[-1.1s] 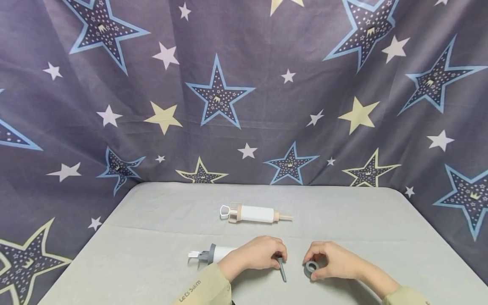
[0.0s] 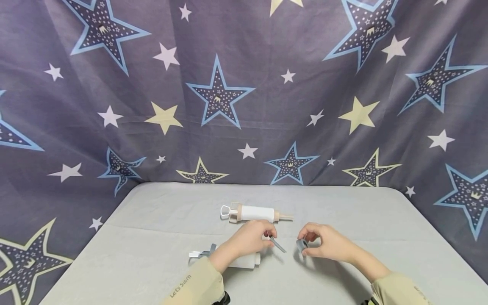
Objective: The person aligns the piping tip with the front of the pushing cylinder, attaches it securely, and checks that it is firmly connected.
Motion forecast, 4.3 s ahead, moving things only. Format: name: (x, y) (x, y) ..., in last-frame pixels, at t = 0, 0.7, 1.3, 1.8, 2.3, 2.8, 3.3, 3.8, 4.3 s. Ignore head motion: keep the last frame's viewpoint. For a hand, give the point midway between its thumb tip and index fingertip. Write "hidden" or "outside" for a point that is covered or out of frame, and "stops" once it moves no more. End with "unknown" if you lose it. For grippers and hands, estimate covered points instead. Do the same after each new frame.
long gray piping tip: (278, 245) (282, 233) (285, 232) (291, 230) (291, 229) (290, 234) (286, 242) (283, 249) (281, 252)
gray coupler ring: (302, 247) (292, 236) (284, 231) (286, 229) (284, 228) (283, 233) (278, 242) (274, 249) (270, 254)
left hand: (269, 241) (272, 231) (276, 231) (279, 231) (277, 228) (261, 236) (246, 247) (241, 258) (241, 259)
right hand: (295, 245) (286, 235) (280, 231) (278, 228) (278, 227) (277, 231) (272, 239) (267, 247) (264, 250)

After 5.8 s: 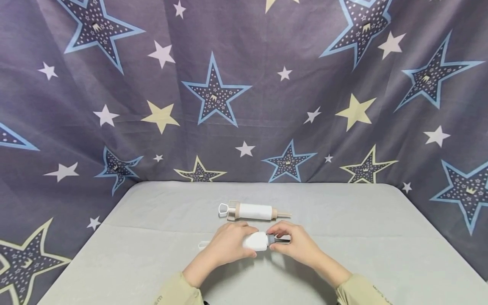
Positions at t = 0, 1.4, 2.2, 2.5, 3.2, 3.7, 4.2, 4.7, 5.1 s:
left hand: (252, 243) (257, 239) (258, 240) (258, 239) stops
right hand: (263, 239) (269, 235) (269, 238) (269, 237) (270, 237) (271, 239) (271, 240) (273, 238) (274, 236)

